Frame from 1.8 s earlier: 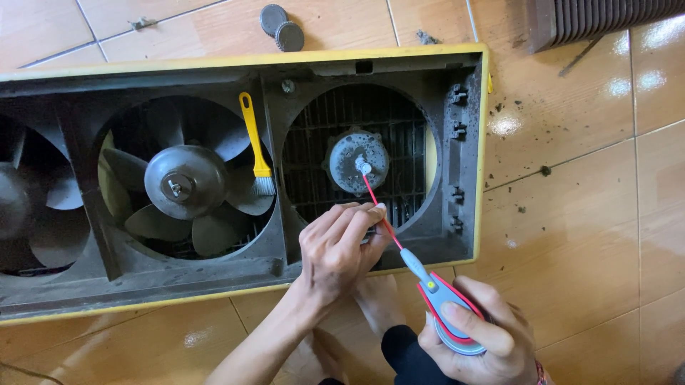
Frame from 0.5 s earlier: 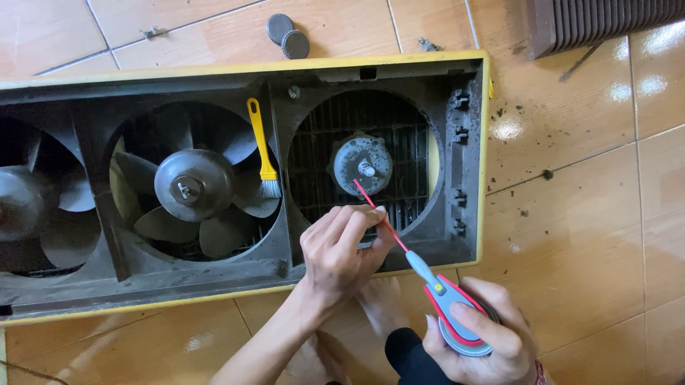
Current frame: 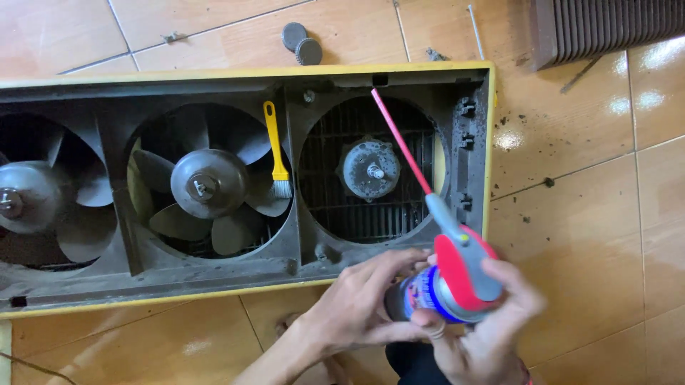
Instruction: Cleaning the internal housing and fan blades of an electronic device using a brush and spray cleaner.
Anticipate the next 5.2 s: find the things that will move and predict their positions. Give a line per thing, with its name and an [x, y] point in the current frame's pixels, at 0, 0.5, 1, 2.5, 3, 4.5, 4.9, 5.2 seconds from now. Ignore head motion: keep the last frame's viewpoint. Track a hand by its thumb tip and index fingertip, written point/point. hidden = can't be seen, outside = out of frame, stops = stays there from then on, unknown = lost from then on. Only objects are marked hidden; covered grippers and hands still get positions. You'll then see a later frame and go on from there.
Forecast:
blue WD-40 spray can with red straw: [433, 294] [363, 283] [313, 259] [311, 254] [312, 254] [323, 262] [381, 255] [384, 257]
left hand: [432, 334]/[421, 253] [383, 311]/[347, 221] [313, 234]/[277, 154] [318, 228]/[285, 152] [317, 228]/[285, 152] [322, 254]/[270, 181] [277, 250]/[265, 194] [212, 199]/[179, 176]
right hand: [413, 318]/[488, 263] [374, 309]/[378, 238] [397, 213]/[398, 202] [374, 191]/[388, 169] [374, 195]/[386, 166] [373, 278]/[367, 159] [366, 267]/[372, 183] [367, 275]/[371, 197]

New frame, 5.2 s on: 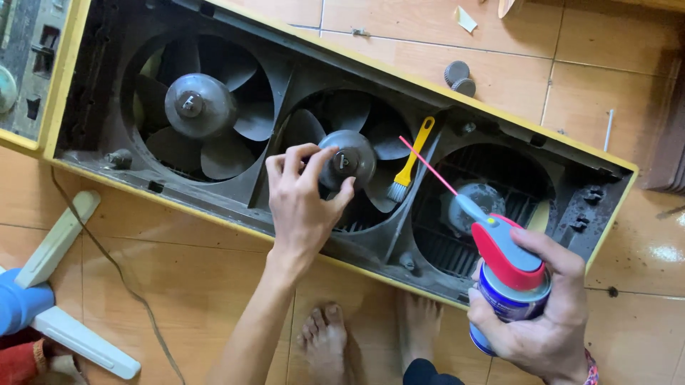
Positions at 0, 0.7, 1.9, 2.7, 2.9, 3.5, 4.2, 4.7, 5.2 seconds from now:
blue WD-40 spray can with red straw: [507, 291] [471, 289] [428, 293] [428, 295] [427, 295] [428, 297] [473, 298] [487, 302] [494, 305]
left hand: [344, 179]/[334, 149] [342, 176]/[335, 152] [349, 195]/[349, 186] [349, 196]/[349, 186] [350, 195]/[350, 185] [352, 196]/[351, 187] [400, 198]/[399, 180] [417, 153]/[409, 141] [403, 150]/[399, 149]
right hand: [473, 301]/[522, 235] [442, 300]/[466, 242] [405, 308]/[411, 258] [405, 310]/[414, 265] [404, 308]/[414, 264] [405, 308]/[412, 265] [432, 298]/[479, 265] [442, 300]/[501, 269] [448, 303]/[511, 279]

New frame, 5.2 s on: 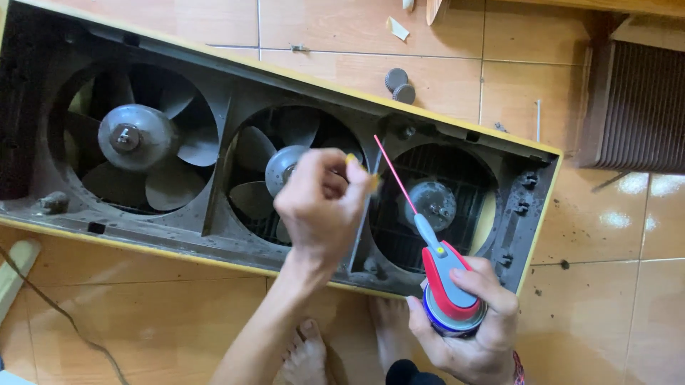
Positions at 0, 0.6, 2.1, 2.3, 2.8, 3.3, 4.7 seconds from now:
blue WD-40 spray can with red straw: [453, 302] [455, 306] [150, 289] [145, 285] [145, 282] [148, 279] [262, 36]
small yellow brush: [362, 173] [382, 140] [366, 163] stops
left hand: [350, 164]/[346, 165] [349, 129]/[335, 124] [147, 191]/[130, 190] [143, 187]/[130, 188] [143, 190]/[132, 191] [142, 189]/[132, 190] [251, 221]/[240, 199]
right hand: [413, 306]/[463, 275] [417, 311]/[465, 275] [218, 290]/[160, 253] [218, 293]/[161, 255] [216, 293]/[168, 255] [218, 289]/[168, 255] [281, 64]/outside

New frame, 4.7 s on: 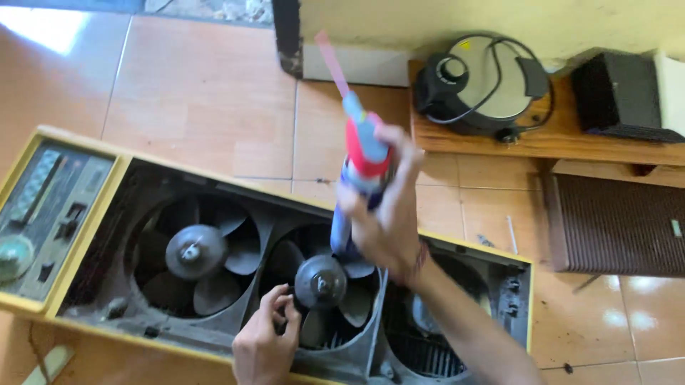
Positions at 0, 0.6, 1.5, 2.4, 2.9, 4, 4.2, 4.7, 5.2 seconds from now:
blue WD-40 spray can with red straw: [361, 190] [397, 114] [381, 152] [381, 152] hidden hidden hidden hidden hidden
small yellow brush: [387, 267] [387, 267] [383, 237] [395, 324] [402, 298] [419, 329] [421, 328] [425, 355] [429, 364]
left hand: [287, 309]/[279, 287] [288, 318]/[284, 297] [299, 299]/[297, 292] stops
right hand: [346, 191]/[380, 129] [383, 111]/[408, 68] [382, 250]/[384, 241] [398, 321]/[392, 323] [399, 300]/[395, 302] [423, 322]/[418, 327] [426, 323]/[420, 334] [418, 348]/[417, 362] [426, 357]/[429, 373]

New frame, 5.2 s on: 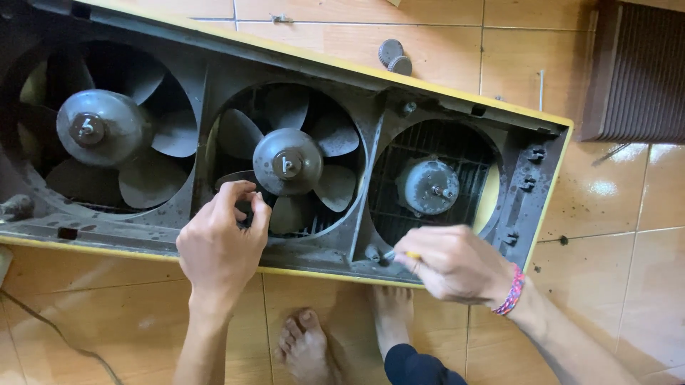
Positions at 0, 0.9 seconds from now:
small yellow brush: [407, 257] [376, 235]
right hand: [404, 251]/[406, 266] [377, 237]/[365, 244]

